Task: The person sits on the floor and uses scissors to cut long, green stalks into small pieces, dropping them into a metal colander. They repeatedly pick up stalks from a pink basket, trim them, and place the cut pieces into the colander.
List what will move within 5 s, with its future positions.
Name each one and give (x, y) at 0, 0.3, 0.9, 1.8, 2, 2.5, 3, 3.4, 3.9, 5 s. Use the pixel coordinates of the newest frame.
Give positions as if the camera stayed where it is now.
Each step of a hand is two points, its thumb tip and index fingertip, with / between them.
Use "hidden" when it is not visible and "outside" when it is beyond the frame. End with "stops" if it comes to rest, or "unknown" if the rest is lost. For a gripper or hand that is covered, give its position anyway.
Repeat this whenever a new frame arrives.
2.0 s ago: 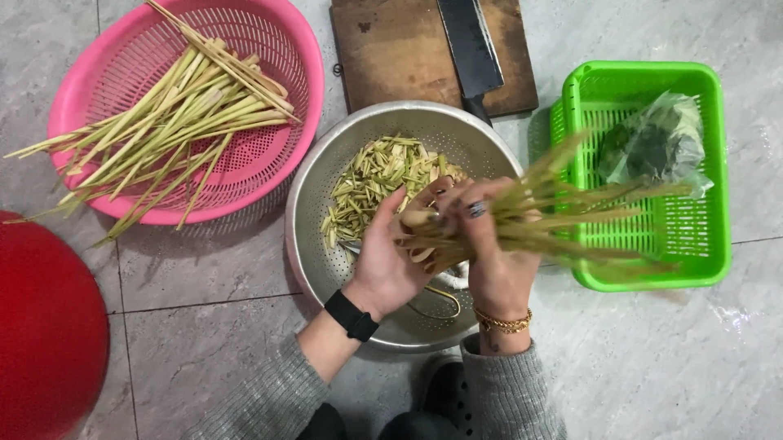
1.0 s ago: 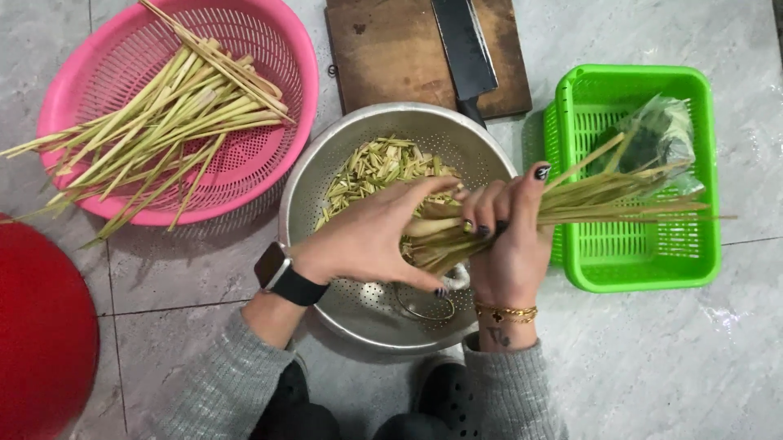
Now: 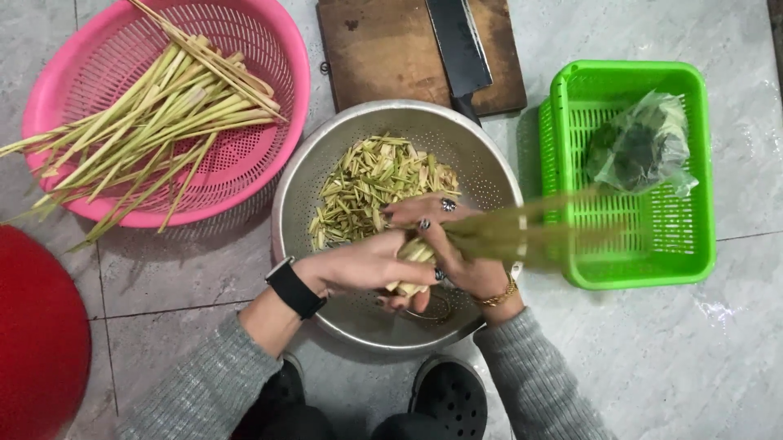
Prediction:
bundle of lemongrass stalks: (495, 237) (527, 218) (524, 237) (526, 211) (534, 209) (535, 208) (529, 210) (519, 250) (518, 229) (548, 219)
left hand: (440, 278)/(444, 279) (418, 188)/(446, 193) (374, 171)/(427, 157) (420, 204)/(433, 189) (419, 209)/(427, 197) (426, 226)/(425, 212) (410, 202)/(412, 190) (402, 192)/(409, 222) (414, 205)/(416, 212) (396, 214)/(418, 194)
right hand: (432, 207)/(409, 224) (466, 184)/(427, 166) (432, 208)/(432, 175) (478, 184)/(449, 156) (479, 187)/(450, 189) (470, 189)/(454, 192) (476, 187)/(451, 167) (473, 222)/(441, 203) (458, 193)/(435, 186) (554, 181)/(512, 235)

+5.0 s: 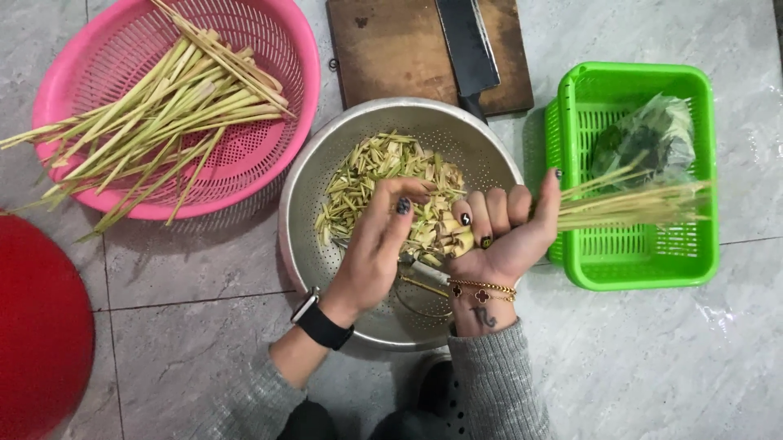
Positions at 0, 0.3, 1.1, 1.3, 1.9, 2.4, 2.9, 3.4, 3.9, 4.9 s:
bundle of lemongrass stalks: (557, 215) (544, 210) (516, 224) (508, 230) (522, 245) (536, 227) (549, 243) (544, 237) (546, 220) (528, 194)
left hand: (407, 207)/(428, 188) (390, 191)/(448, 172) (453, 239)/(436, 200) (441, 208)/(435, 200) (414, 189)/(432, 221) (460, 237)/(447, 212) (447, 214)/(439, 230) (442, 202)/(439, 182) (437, 216)/(434, 171) (434, 199)/(428, 211)
right hand: (563, 177)/(520, 231) (531, 174)/(495, 228) (506, 181)/(467, 174) (492, 186)/(448, 175) (444, 224)/(430, 197) (521, 197)/(477, 191) (511, 195)/(471, 174) (501, 189)/(480, 157) (496, 179)/(477, 144) (472, 172)/(435, 145)

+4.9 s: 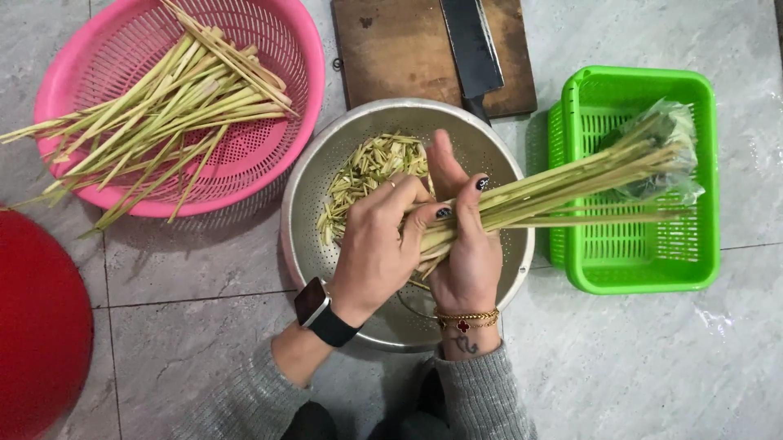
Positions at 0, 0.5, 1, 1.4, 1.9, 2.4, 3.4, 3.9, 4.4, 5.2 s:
bundle of lemongrass stalks: (532, 198) (531, 200) (508, 193) (493, 184) (483, 188) (489, 198) (488, 221) (481, 226) (477, 247) (474, 257)
left hand: (438, 201)/(431, 213) (441, 258)/(436, 210) (449, 252)/(458, 228) (438, 287)/(436, 249) (433, 292)/(436, 284) (459, 282)/(463, 286) (442, 292)/(437, 300) (451, 290)/(449, 294) (447, 315)/(437, 316) (439, 328)/(428, 332)
right hand: (477, 175)/(440, 147) (482, 178)/(432, 160) (443, 196)/(412, 227) (427, 185)/(404, 223) (418, 202)/(392, 227) (428, 220)/(390, 213) (430, 236)/(404, 213) (441, 226)/(423, 217) (448, 235)/(426, 229) (477, 219)/(456, 189)

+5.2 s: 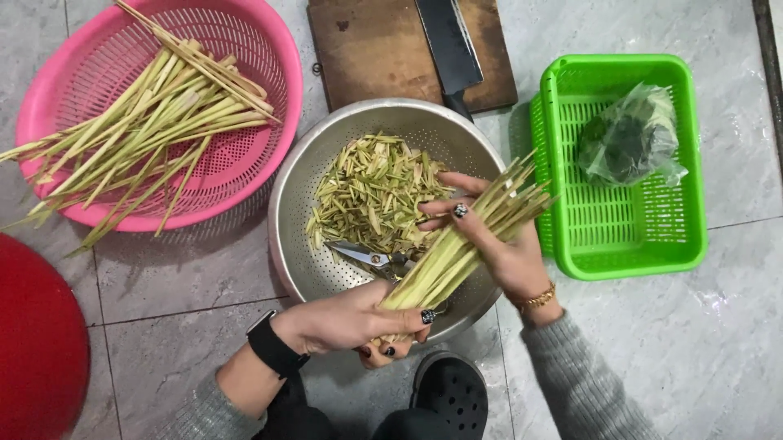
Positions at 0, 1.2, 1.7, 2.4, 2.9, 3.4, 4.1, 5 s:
bundle of lemongrass stalks: (458, 252) (464, 265) (458, 233) (508, 245) (448, 231) (441, 224) (494, 229) (477, 227)
left hand: (427, 324)/(417, 329) (431, 338)/(414, 344) (439, 309)/(446, 303) (389, 189)/(406, 210) (368, 189)/(397, 235) (399, 194)/(409, 248) (353, 162)/(419, 158) (394, 214)/(419, 192)
right hand: (457, 213)/(436, 185) (500, 201)/(464, 167) (541, 188)/(472, 140) (565, 220)/(500, 252) (499, 192)/(477, 234) (483, 183)/(472, 225) (484, 189)/(446, 230) (513, 198)/(466, 239)

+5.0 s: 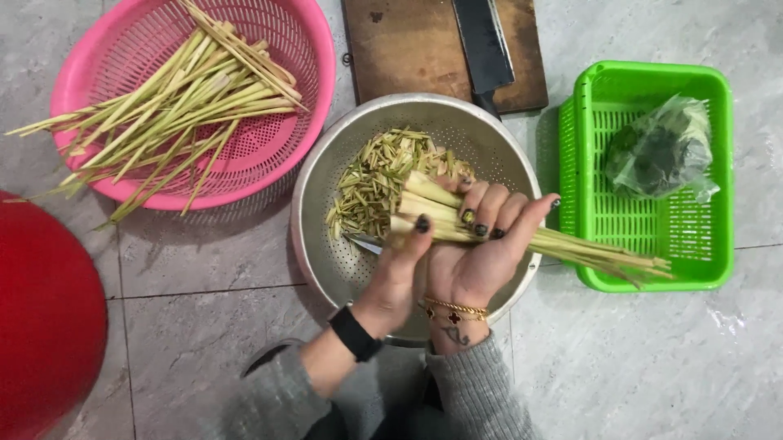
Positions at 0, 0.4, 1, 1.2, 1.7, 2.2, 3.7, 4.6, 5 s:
bundle of lemongrass stalks: (514, 230) (496, 229) (446, 237) (472, 258) (399, 279) (349, 225) (336, 202) (348, 219) (345, 220)
gold-handled scissors: (373, 247) (373, 247) (373, 247) (373, 247) (373, 247) (373, 247) (409, 258) (428, 263) (426, 269)
left hand: (430, 210)/(452, 190) (459, 247)/(463, 184) (462, 281)/(500, 226) (509, 320)/(458, 277) (479, 301)/(465, 285) (409, 196)/(374, 229) (379, 163)/(352, 204) (387, 189)/(366, 230) (385, 186)/(364, 231)
right hand: (554, 203)/(501, 241) (555, 214)/(514, 199) (429, 327)/(408, 321) (505, 318)/(519, 216) (459, 229)/(468, 250) (442, 259)/(455, 238) (394, 258)/(380, 243) (419, 254)/(390, 270) (411, 260)/(391, 282)

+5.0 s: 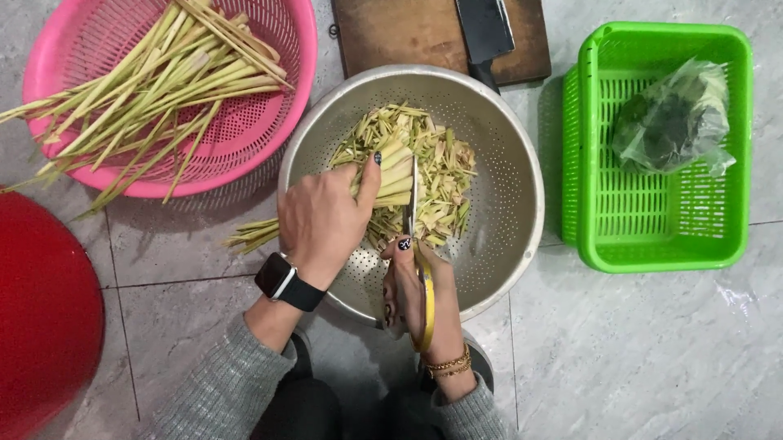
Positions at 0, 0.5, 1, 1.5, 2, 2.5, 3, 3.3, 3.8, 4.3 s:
bundle of lemongrass stalks: (330, 199) (326, 199) (325, 199) (324, 172) (336, 188) (346, 198) (342, 209) (339, 207) (339, 212) (332, 212)
gold-handled scissors: (414, 248) (410, 238) (408, 243) (386, 255) (393, 242) (409, 240) (409, 236) (405, 236) (407, 235) (406, 226)
left hand: (372, 163)/(351, 210) (369, 159)/(352, 209) (365, 158)/(350, 206) (359, 129)/(344, 181) (371, 155)/(358, 196) (377, 159)/(362, 215) (380, 169)/(362, 220) (379, 170)/(362, 217) (381, 175)/(361, 223) (378, 177)/(355, 224)
right hand: (399, 239)/(381, 262) (397, 231)/(371, 255) (396, 233)/(379, 262) (404, 239)/(374, 242) (391, 237)/(361, 257) (411, 226)/(372, 249) (411, 223)/(377, 250) (408, 226)/(373, 256) (408, 227)/(380, 260) (404, 216)/(377, 260)

